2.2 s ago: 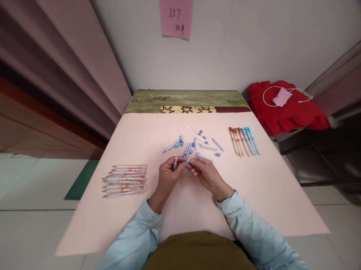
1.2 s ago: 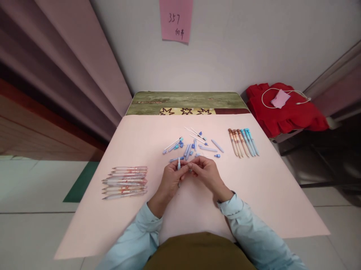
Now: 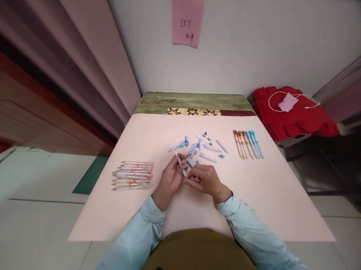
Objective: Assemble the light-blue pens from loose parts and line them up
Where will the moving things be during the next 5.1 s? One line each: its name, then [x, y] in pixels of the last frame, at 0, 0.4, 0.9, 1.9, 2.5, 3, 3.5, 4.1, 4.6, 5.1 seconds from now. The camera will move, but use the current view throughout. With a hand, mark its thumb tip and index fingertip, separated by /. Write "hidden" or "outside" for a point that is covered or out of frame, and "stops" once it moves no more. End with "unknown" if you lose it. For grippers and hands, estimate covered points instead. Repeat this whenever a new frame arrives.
light-blue pen body with white refill: [181, 166] [173, 161] [174, 168] [179, 166] [181, 154] [177, 172] [182, 164] [177, 167] stops
white refill with blue end: [203, 140] [203, 140] [203, 140] [203, 140] [206, 138] [205, 136] [206, 165] stops
left hand: [180, 155]/[181, 156] [169, 151]/[174, 156] [169, 153]/[171, 160] [177, 153]/[180, 153] [177, 144]/[185, 145] [180, 162]/[184, 159] [185, 162]/[185, 161] [180, 161]/[180, 160] [179, 162]/[178, 161] [177, 162]/[177, 161]
right hand: [185, 180]/[191, 180] [186, 179]/[191, 181] [186, 179]/[191, 182] [184, 178]/[186, 182] [211, 140]/[210, 142] [214, 142]/[214, 146] [213, 170]/[212, 171] stops

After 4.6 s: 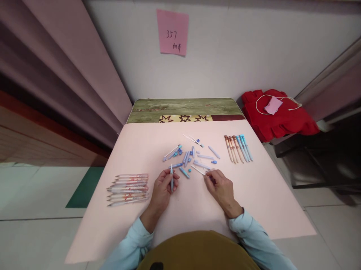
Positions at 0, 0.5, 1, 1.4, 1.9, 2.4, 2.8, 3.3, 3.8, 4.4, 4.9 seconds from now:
light-blue pen body with white refill: [172, 180] [171, 179] [170, 180] [170, 180] [170, 180] [170, 181] [170, 180] [170, 181] [185, 192] [186, 192] [187, 181]
white refill with blue end: [199, 171] [199, 171] [193, 163] hidden hidden hidden hidden hidden hidden hidden hidden
periwinkle pen barrel: [177, 166] [177, 166] [177, 166] [177, 166] [182, 161] [188, 156] [194, 154] [195, 156] [196, 163] [195, 167] [194, 164]
left hand: [174, 174]/[173, 172] [172, 174]/[172, 172] [171, 174]/[172, 170] [172, 174]/[173, 171] [170, 175]/[172, 171] [171, 175]/[173, 170] [171, 175]/[173, 170] [171, 175]/[172, 170] [190, 184]/[192, 181] [192, 184]/[193, 182] [190, 181]/[190, 178]
right hand: [207, 176]/[207, 176] [208, 176]/[207, 177] [188, 163]/[188, 161] [187, 164]/[186, 160] [172, 156]/[173, 157] [189, 148]/[188, 149] [194, 155]/[193, 154] [194, 154]/[195, 158] [200, 157]/[197, 156] [197, 161]/[195, 160] [195, 165]/[191, 159]

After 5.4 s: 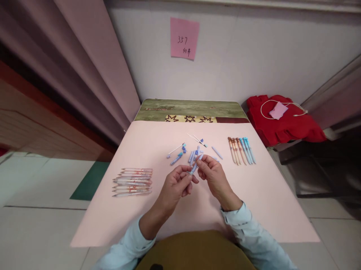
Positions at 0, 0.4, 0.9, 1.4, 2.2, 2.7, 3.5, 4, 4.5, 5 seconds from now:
light-blue pen body with white refill: [190, 175] [187, 184] [191, 186] [184, 187] [173, 180] [171, 176] [178, 173] [179, 175] [180, 169] [178, 167]
white refill with blue end: hidden hidden hidden [198, 166] [204, 171] stops
periwinkle pen barrel: [197, 164] [196, 161] [200, 163] [205, 163] [182, 173] [180, 172] [191, 167] [194, 169] [191, 165] [188, 164]
small turquoise pen cap: [194, 168] [194, 168] [194, 168] [194, 168] [194, 168] [194, 168] [201, 158] [198, 164] [196, 165] [195, 167]
left hand: [194, 174]/[193, 171] [192, 173]/[194, 174] [195, 176]/[198, 174] [188, 180]/[186, 180] [182, 174]/[180, 177] [181, 173]/[180, 174] [190, 174]/[186, 173] [193, 176]/[189, 174] [190, 172]/[186, 167] [187, 166]/[186, 167]
right hand: [197, 161]/[196, 162] [197, 167]/[191, 161] [199, 167]/[192, 165] [205, 167]/[201, 165] [214, 155]/[213, 157] [197, 159]/[196, 158] [202, 159]/[198, 154] [198, 166]/[196, 157] [190, 169]/[191, 168] [192, 169]/[191, 171]

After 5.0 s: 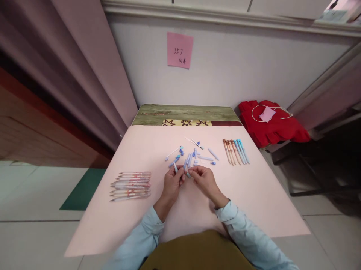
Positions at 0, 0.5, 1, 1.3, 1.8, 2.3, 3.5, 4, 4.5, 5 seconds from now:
periwinkle pen barrel: [186, 165] [180, 169] [183, 169] [182, 169] [181, 167] [183, 168] [189, 170] stops
left hand: [185, 168]/[184, 169] [180, 169]/[179, 169] [182, 171]/[182, 170] [182, 170]/[182, 170] [182, 170]/[181, 169] [183, 170]/[182, 169] [188, 176]/[187, 172] stops
right hand: [190, 170]/[188, 173] [196, 154]/[193, 152] [198, 156]/[198, 155] [211, 160]/[212, 160] [216, 170]/[215, 167] [210, 165]/[207, 163] [195, 164]/[195, 162] [192, 168]/[192, 163] [189, 174]/[190, 172] [191, 174]/[189, 172]

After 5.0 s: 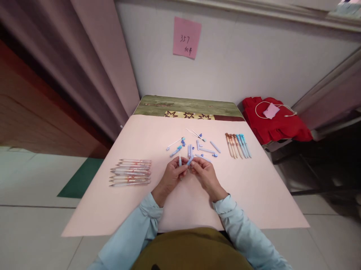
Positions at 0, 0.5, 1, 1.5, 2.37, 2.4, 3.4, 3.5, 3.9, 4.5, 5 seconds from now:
light-blue pen body with white refill: [180, 163] [185, 171] [187, 172] [186, 172] [186, 172] [186, 172] [187, 172] [187, 172] [187, 172] [191, 167] [185, 169]
periwinkle pen barrel: [190, 161] [196, 156] [194, 155] [192, 159] [190, 159] [191, 159] [193, 159] [193, 159] [194, 159] [199, 158] [192, 163]
left hand: [189, 166]/[187, 163] [187, 162]/[191, 166] [191, 165]/[194, 171] [191, 164]/[194, 167] [188, 165]/[193, 170] [189, 166]/[192, 169] [190, 167]/[192, 170] [189, 167]/[192, 170] [190, 167]/[193, 171] [190, 168]/[192, 167] [189, 174]/[189, 169]
right hand: [192, 162]/[190, 161] [196, 155]/[197, 158] [195, 152]/[196, 155] [193, 157]/[195, 159] [188, 163]/[187, 163] [188, 163]/[187, 163] [190, 164]/[189, 159] [191, 163]/[188, 158] [191, 164]/[189, 160] [196, 160]/[195, 157] [193, 162]/[190, 161]

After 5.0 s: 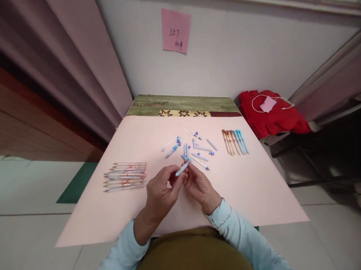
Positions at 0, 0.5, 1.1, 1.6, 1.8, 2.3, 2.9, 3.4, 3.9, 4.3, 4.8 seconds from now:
light-blue pen body with white refill: [180, 171] [179, 180] [183, 189] [180, 196] [180, 195] [179, 192] [168, 152] [169, 151] hidden hidden hidden
white refill with blue end: [200, 163] [200, 163] [200, 163] [200, 163] [200, 163] [200, 163] [199, 159] [191, 155] [193, 155] hidden hidden
periwinkle pen barrel: [187, 164] [188, 166] [186, 178] [184, 183] [185, 181] [184, 178] [173, 148] [174, 147] [181, 153] [188, 158] [188, 153]
left hand: [183, 176]/[183, 171] [183, 185]/[184, 181] [190, 189]/[191, 186] [186, 180]/[188, 187] [186, 179]/[189, 186] [185, 177]/[188, 183] [171, 154]/[169, 150] [177, 151]/[175, 152] [191, 166]/[192, 173] [189, 161]/[190, 168] [189, 156]/[189, 162]
right hand: [189, 163]/[186, 161] [184, 171]/[184, 166] [190, 172]/[187, 172] [187, 176]/[186, 178] [190, 175]/[187, 174] [203, 153]/[201, 154] [205, 166]/[208, 157] [199, 154]/[199, 151] [188, 160]/[191, 166] [194, 152]/[189, 154] [193, 145]/[187, 149]

